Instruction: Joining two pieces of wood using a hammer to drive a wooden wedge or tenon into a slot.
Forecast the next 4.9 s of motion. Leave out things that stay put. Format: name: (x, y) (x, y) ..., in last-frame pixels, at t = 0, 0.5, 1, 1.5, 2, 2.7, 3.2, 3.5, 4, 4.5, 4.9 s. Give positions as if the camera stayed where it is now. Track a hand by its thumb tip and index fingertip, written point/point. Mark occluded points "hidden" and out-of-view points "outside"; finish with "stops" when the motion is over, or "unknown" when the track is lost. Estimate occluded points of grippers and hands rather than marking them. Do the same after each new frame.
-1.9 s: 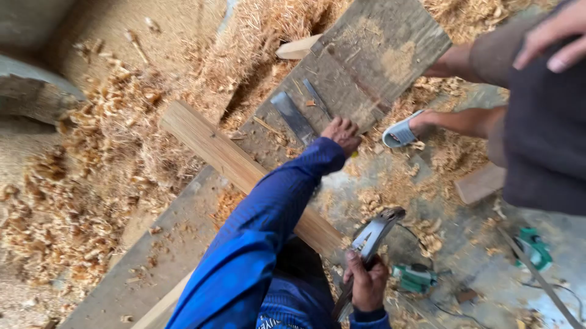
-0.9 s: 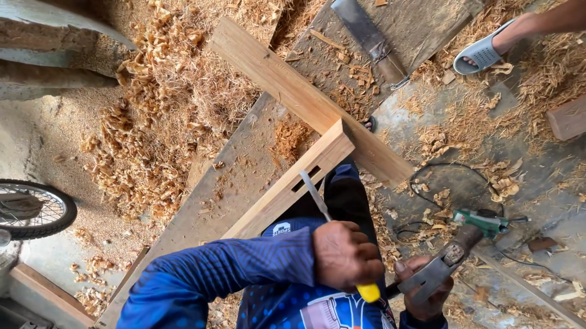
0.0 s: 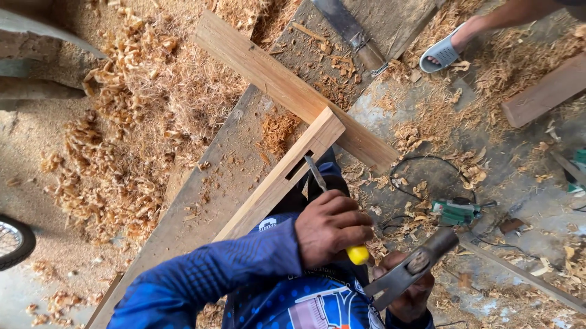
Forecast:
claw hammer: (407, 272) (370, 225) (322, 182) (368, 224) (366, 235) (308, 233) (313, 209) (318, 193) (303, 227) (307, 262) (322, 260)
yellow-handled narrow chisel: (335, 210) (290, 193) (278, 205) (268, 215) (274, 205) (281, 179) (287, 174) (291, 171) (296, 167) (293, 184) (297, 194)
left hand: (366, 258)/(371, 241) (318, 205)/(301, 197) (318, 188)/(319, 173) (290, 236)/(273, 223) (304, 242)/(282, 230) (299, 208)/(289, 200) (326, 194)/(304, 184) (307, 184)/(305, 179) (305, 180)/(303, 171) (322, 209)/(303, 200) (330, 220)/(313, 211)
right hand: (381, 275)/(388, 264) (369, 251)/(365, 246) (330, 209)/(363, 216) (363, 256)/(367, 249) (365, 258)/(364, 256) (307, 250)/(334, 248) (310, 227)/(336, 224) (320, 215)/(343, 221) (301, 250)/(318, 242) (306, 277)/(318, 268) (324, 277)/(335, 267)

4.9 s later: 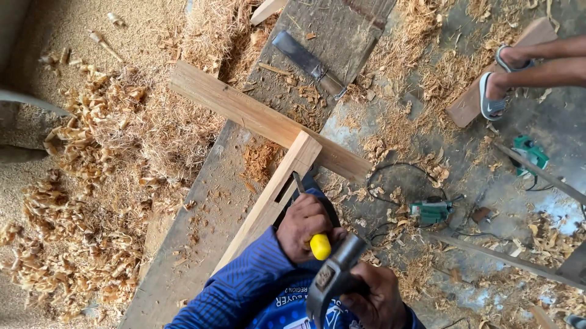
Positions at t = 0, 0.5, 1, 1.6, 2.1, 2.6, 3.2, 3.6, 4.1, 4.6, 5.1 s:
claw hammer: (339, 279) (327, 257) (315, 252) (340, 276) (305, 212) (380, 238) (380, 244) (367, 238) (359, 232) (356, 230) (323, 221)
yellow-handled narrow chisel: (309, 218) (303, 204) (300, 198) (300, 200) (295, 203) (289, 206) (279, 194) (276, 197) (278, 203) (276, 196) (297, 203)
left hand: (343, 236)/(327, 231) (321, 219)/(317, 208) (309, 222)/(306, 201) (320, 209)/(304, 201) (302, 207)/(297, 194) (308, 239)/(284, 220) (311, 212)/(286, 205) (311, 212)/(283, 206) (311, 215)/(289, 210) (308, 205)/(286, 203) (309, 213)/(302, 203)
right hand: (346, 294)/(350, 284) (327, 270)/(338, 252) (314, 270)/(327, 254) (334, 290)/(344, 265) (311, 230)/(337, 238) (381, 262)/(377, 251) (380, 267)/(370, 256) (371, 264)/(367, 246) (361, 257)/(356, 248) (358, 256)/(353, 246) (329, 244)/(347, 242)

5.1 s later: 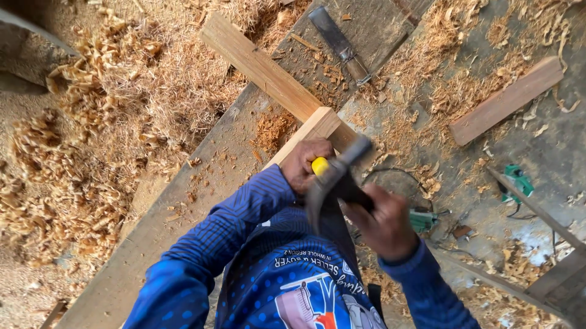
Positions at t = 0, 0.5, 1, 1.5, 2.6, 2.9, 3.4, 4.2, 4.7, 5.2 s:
claw hammer: (343, 186) (380, 223) (335, 235) (288, 248) (268, 249) (298, 209) (291, 232) (292, 225) (295, 215) (292, 218)
yellow-handled narrow chisel: (319, 165) (316, 142) (323, 187) (304, 186) (306, 187) (298, 181) (302, 190) (304, 173) (298, 186) (295, 188)
left hand: (329, 177)/(323, 167) (346, 180)/(332, 139) (347, 225)/(337, 210) (325, 211)/(308, 203) (330, 208)/(313, 201) (309, 203)/(302, 200) (325, 211)/(311, 201) (321, 201)/(307, 194) (322, 203)/(307, 194) (315, 206)/(299, 196)
right hand: (348, 207)/(363, 210) (383, 243)/(386, 218) unknown

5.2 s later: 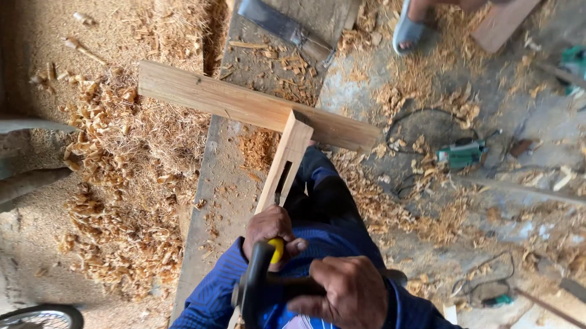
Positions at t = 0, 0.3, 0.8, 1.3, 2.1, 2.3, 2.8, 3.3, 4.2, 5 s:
claw hammer: (270, 286) (267, 297) (279, 287) (275, 253) (273, 298) (285, 244) (306, 235) (385, 223) (289, 278) (322, 239)
yellow-handled narrow chisel: (277, 230) (270, 229) (278, 230) (279, 224) (278, 225) (280, 216) (276, 221) (261, 197) (270, 228) (284, 217)
left hand: (304, 241)/(283, 239) (300, 240)/(278, 238) (312, 242)/(288, 237) (306, 219)/(287, 223) (306, 222)/(286, 226) (306, 220)/(287, 225) (306, 226)/(290, 212) (308, 205)/(285, 202) (306, 242)/(284, 237) (309, 227)/(299, 217)
right hand: (293, 313)/(331, 287) (292, 326)/(327, 292) (299, 309)/(328, 291) (297, 273)/(329, 265) (299, 320)/(336, 295) (296, 262)/(322, 253) (317, 260)/(328, 255) (390, 237)/(376, 240) (298, 300)/(327, 280) (327, 261)/(334, 257)

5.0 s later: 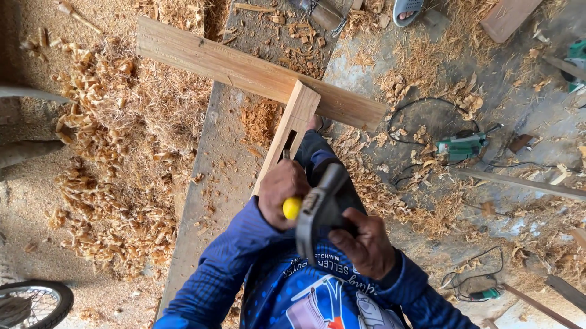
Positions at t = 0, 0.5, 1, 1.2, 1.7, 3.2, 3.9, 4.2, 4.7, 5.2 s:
claw hammer: (327, 215) (347, 220) (357, 222) (364, 225) (367, 221) (391, 213) (404, 208) (405, 204) (412, 199) (390, 204)
yellow-handled narrow chisel: (290, 190) (286, 192) (279, 202) (269, 202) (226, 222) (264, 109) (267, 63) (269, 56) stops
wide chisel with wooden handle: (296, 4) (296, 4) (296, 4) (296, 4) (296, 4) (296, 4) (296, 4) outside (309, 26) (284, 176)
left hand: (315, 201)/(306, 191) (319, 197)/(302, 194) (308, 191)/(292, 193) (303, 197)/(285, 199) (263, 213)/(250, 211) (265, 116)/(264, 102) (312, 64)/(313, 49) (330, 24)/(337, 5) (334, 40)/outside (316, 199)/(304, 167)
right hand: (332, 235)/(337, 234) (350, 240)/(348, 239) (361, 243)/(357, 226) (368, 241)/(362, 238) (371, 236)/(361, 233) (396, 227)/(380, 230) (410, 219)/(389, 225) (412, 214)/(392, 221) (420, 208)/(400, 215) (382, 220)/(378, 218)

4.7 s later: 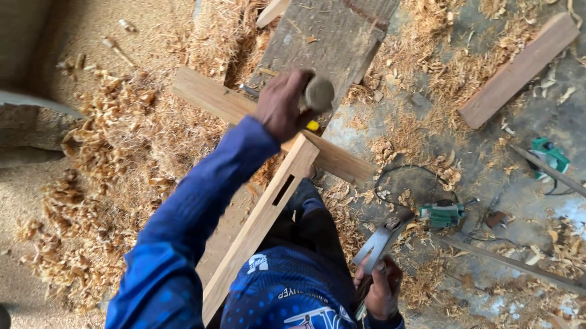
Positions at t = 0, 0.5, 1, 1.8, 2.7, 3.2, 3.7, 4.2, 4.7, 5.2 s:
claw hammer: (376, 251) (356, 252) (344, 248) (287, 233) (287, 222) (251, 308) (280, 237) (247, 281) (275, 235) (255, 263)
wide chisel with wooden handle: (309, 96) (261, 212) (256, 214) hidden hidden (265, 231) (276, 206) (260, 214) (271, 208) (266, 227)
left hand: (326, 110)/(312, 79) (290, 229)/(286, 200) (286, 227)/(275, 211) (289, 220)/(287, 209) (288, 216)/(287, 197) (292, 250)/(281, 242) (291, 221)/(282, 209) (281, 235)/(272, 222) (287, 223)/(278, 213) (290, 243)/(280, 235)
right hand: (382, 260)/(365, 266) (347, 266)/(344, 263) (340, 267)/(334, 258) (296, 257)/(318, 254) (288, 245)/(315, 254) (261, 328)/(293, 310) (283, 254)/(310, 261) (260, 299)/(294, 291) (279, 251)/(305, 259) (261, 278)/(297, 280)

